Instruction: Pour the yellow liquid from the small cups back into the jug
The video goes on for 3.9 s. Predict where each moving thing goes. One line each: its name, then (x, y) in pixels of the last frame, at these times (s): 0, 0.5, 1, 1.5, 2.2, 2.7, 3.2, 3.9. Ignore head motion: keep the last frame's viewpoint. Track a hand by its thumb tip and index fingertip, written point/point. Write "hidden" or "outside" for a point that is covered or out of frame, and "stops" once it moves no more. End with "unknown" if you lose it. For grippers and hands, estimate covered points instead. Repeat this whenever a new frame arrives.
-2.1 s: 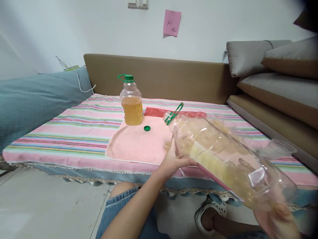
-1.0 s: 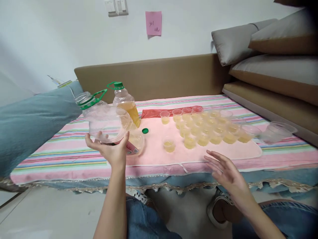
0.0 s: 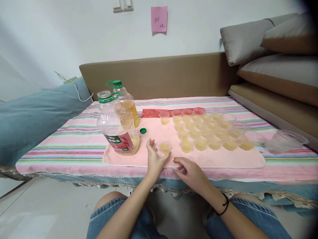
small clear plastic cup: (165, 148) (164, 140) (164, 128) (165, 127) stops
clear plastic cup stack: (285, 141) (285, 141) (285, 141) (285, 141) (285, 141) (285, 141) (254, 148) (186, 162)
left hand: (170, 151)/(153, 138) (169, 138)/(154, 126) (168, 125)/(156, 115) (169, 125)/(158, 115) (170, 124)/(157, 116) (171, 131)/(162, 127) (167, 134)/(163, 132) (181, 165)/(175, 135)
right hand: (177, 168)/(173, 162) (179, 165)/(174, 157) (178, 164)/(173, 156) (174, 166)/(168, 156) (200, 145)/(196, 140) (293, 143)/outside unknown

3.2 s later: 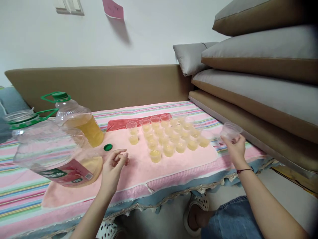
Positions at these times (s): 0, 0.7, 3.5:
large open plastic jug with pink label: (57, 153) (57, 153) (32, 167)
clear plastic cup stack: (207, 148) (145, 186) (203, 169)
left hand: (128, 153)/(126, 151) (141, 190)/(137, 153) (53, 181)/(4, 177)

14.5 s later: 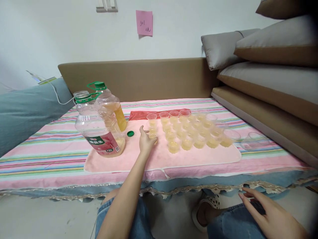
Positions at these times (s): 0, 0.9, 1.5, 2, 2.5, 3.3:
clear plastic cup stack: (253, 141) (253, 141) (247, 130) (153, 154) stops
left hand: (156, 138)/(143, 126) (142, 134)/(131, 128) (136, 145)/(134, 141) (134, 147)/(135, 145) (115, 142)/(77, 138) (117, 138)/(80, 134)
right hand: (241, 198)/(241, 191) (240, 146)/(274, 143) (229, 138)/(260, 130) (153, 158)/(160, 144) stops

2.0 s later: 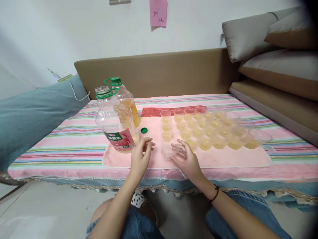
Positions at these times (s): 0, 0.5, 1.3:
left hand: (151, 143)/(152, 141) (132, 137)/(98, 132) (133, 134)/(99, 129)

